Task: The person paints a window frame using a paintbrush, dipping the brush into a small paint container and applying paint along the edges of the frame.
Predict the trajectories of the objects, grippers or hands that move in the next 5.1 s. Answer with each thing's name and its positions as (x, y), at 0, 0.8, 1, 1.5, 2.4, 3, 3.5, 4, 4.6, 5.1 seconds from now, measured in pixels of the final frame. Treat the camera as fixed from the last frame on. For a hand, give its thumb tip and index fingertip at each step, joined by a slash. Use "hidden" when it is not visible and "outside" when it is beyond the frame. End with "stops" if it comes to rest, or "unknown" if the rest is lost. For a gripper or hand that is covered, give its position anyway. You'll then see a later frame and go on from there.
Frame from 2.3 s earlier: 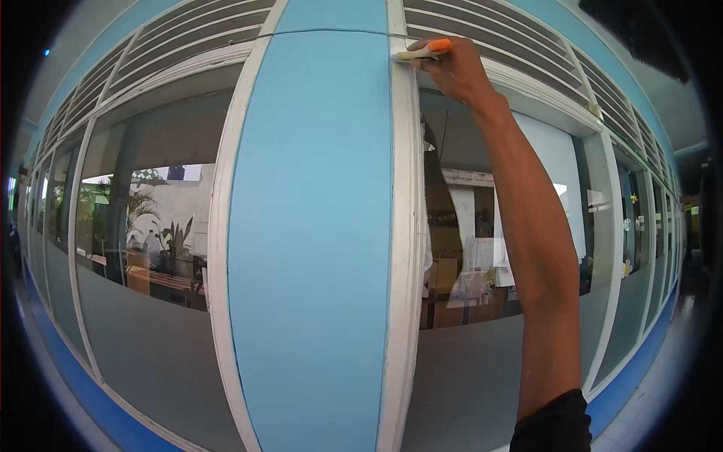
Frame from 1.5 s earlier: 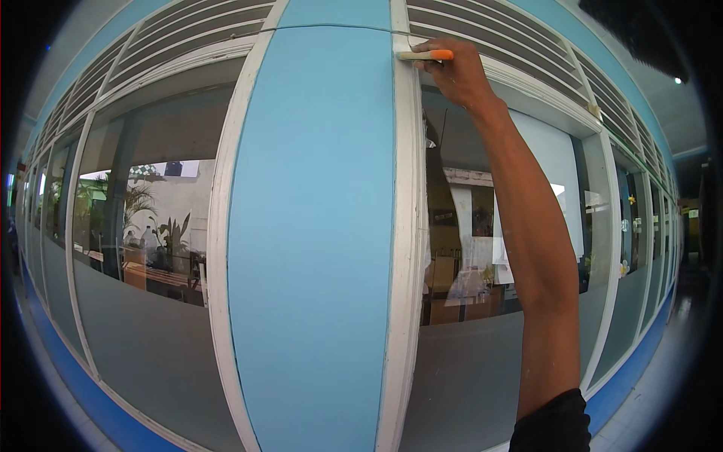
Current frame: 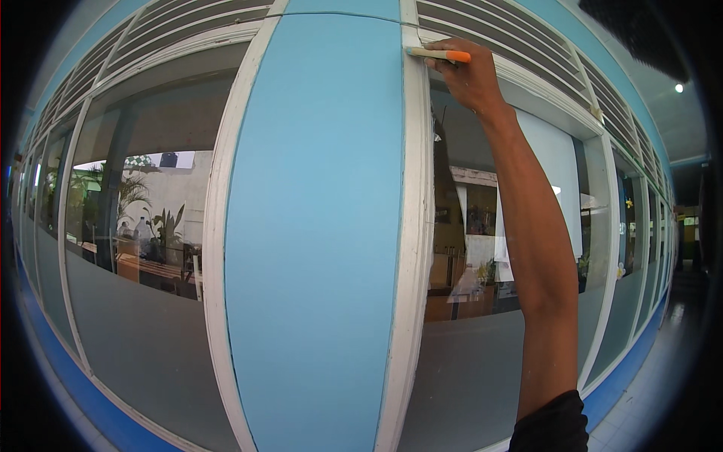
wooden paintbrush with orange tip: (436, 54) (441, 79) (441, 85) (442, 100) (480, 81) (449, 105) (444, 82) (444, 58) (524, 101) (506, 195)
right hand: (431, 61)/(428, 48) (434, 88)/(431, 73) (435, 94)/(432, 79) (444, 110)/(432, 95) (478, 71)/(486, 62) (442, 101)/(446, 85) (440, 78)/(446, 70) (438, 51)/(453, 44) (528, 77)/(529, 71) (524, 175)/(515, 173)

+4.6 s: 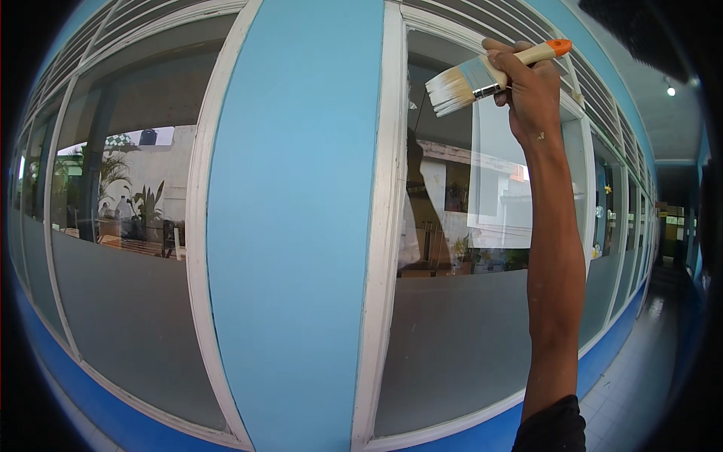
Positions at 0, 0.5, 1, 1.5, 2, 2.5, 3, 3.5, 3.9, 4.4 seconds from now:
wooden paintbrush with orange tip: (495, 70) (473, 151) (429, 164) (416, 162) (415, 145) (417, 124) (419, 98) (441, 67) (464, 160) (475, 210)
right hand: (498, 48)/(502, 44) (489, 131)/(483, 133) (422, 161)/(437, 148) (405, 162)/(421, 146) (405, 141)/(421, 127) (407, 119)/(422, 107) (404, 92)/(427, 82) (430, 61)/(454, 61) (451, 151)/(471, 153) (478, 181)/(482, 174)

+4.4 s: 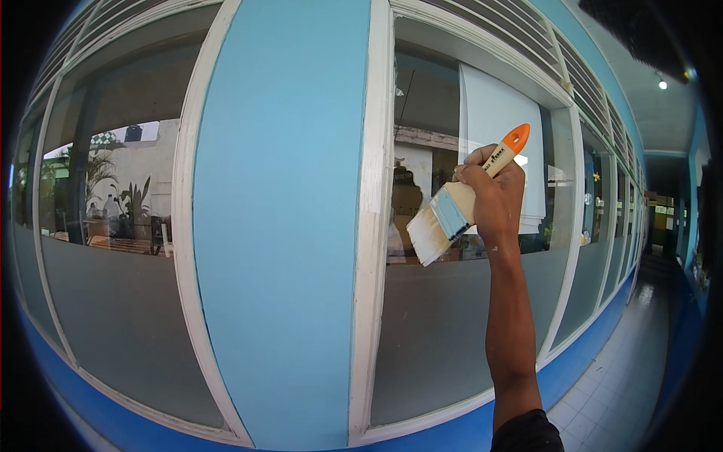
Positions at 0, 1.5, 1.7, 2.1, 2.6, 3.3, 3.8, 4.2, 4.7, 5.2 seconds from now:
wooden paintbrush with orange tip: (465, 195) (416, 194) (420, 199) (470, 170) (431, 89) (427, 91) (422, 90) (439, 101) (430, 130) (422, 139)
right hand: (467, 167)/(472, 160) (403, 167)/(391, 169) (407, 174)/(395, 176) (490, 148)/(474, 138) (430, 83)/(439, 68) (418, 77)/(430, 68) (409, 82)/(423, 73) (431, 88)/(449, 80) (425, 118)/(435, 120) (418, 128)/(431, 130)

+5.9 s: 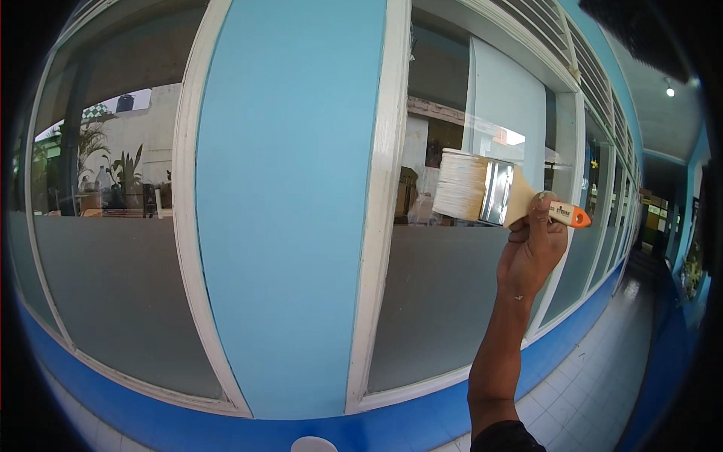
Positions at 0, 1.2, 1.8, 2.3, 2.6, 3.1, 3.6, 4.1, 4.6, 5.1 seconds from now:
wooden paintbrush with orange tip: (516, 198) (417, 196) (432, 134) (493, 220) (464, 230) (423, 217) (415, 198) (418, 173) (424, 147) (489, 192)
small white paint container: (314, 445) (343, 436) (337, 436) (338, 440) (338, 443) (338, 440) (336, 437) (335, 434) stops
left hand: outside/(313, 446) (317, 449)/(339, 430) (309, 447)/(333, 430) stops
right hand: (544, 196)/(537, 192) (420, 182)/(438, 155) (434, 121)/(459, 100) (518, 189)/(532, 171) (480, 216)/(489, 194) (420, 206)/(430, 189) (411, 186)/(422, 172) (415, 156)/(430, 142) (420, 138)/(443, 121) (482, 206)/(526, 203)

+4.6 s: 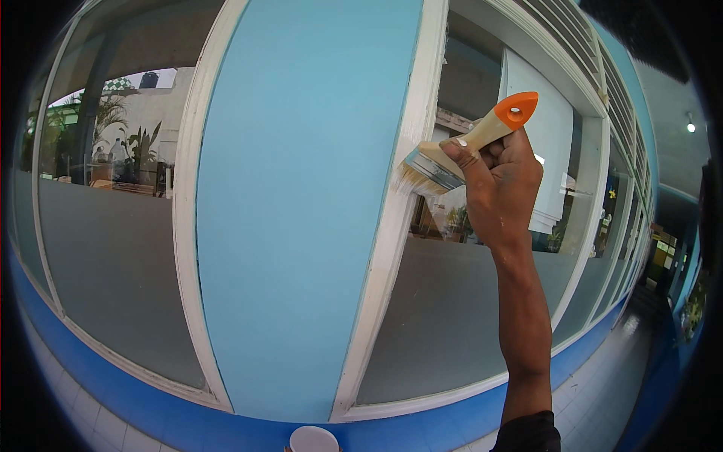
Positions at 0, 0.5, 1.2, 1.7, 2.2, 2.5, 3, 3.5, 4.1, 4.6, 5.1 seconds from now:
wooden paintbrush with orange tip: (453, 154) (522, 212) (442, 214) (427, 223) (418, 252) (414, 265) (408, 289) (399, 311) (393, 329) (387, 349) (456, 417)
small white paint container: (313, 441) (310, 442) hidden hidden (298, 451) outside outside outside outside outside outside
right hand: (451, 143)/(476, 127) (512, 226)/(559, 228) (427, 245)/(435, 232) (420, 255)/(425, 243) (410, 287)/(414, 274) (407, 299)/(411, 287) (400, 321)/(402, 310) (394, 341)/(392, 331) (388, 356)/(385, 349) (384, 374)/(380, 366) (459, 438)/(474, 429)

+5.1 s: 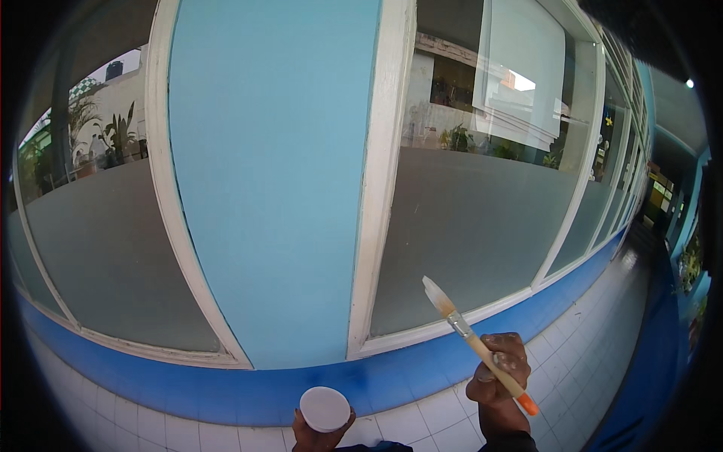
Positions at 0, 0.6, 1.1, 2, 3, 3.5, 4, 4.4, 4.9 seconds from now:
wooden paintbrush with orange tip: (474, 342) (491, 355) (493, 391) (466, 417) (440, 387) (466, 282) (405, 292) (417, 272) (402, 322)
small white paint container: (324, 409) (389, 409) (433, 421) (441, 428) (379, 412) (358, 384) (356, 381) (354, 385) (350, 387)
left hand: (297, 408)/(331, 394) (357, 416)/(386, 394) (407, 428)/(426, 400) (423, 438)/(439, 407) (352, 414)/(380, 393) (326, 380)/(359, 369) (325, 382)/(355, 367) (323, 384)/(353, 371) (319, 387)/(350, 374)
right hand: (480, 366)/(493, 355) (497, 361)/(495, 341) (488, 407)/(492, 385) (465, 428)/(467, 412) (443, 383)/(447, 373) (468, 296)/(483, 279) (398, 302)/(406, 294) (409, 277)/(416, 267) (399, 325)/(408, 315)

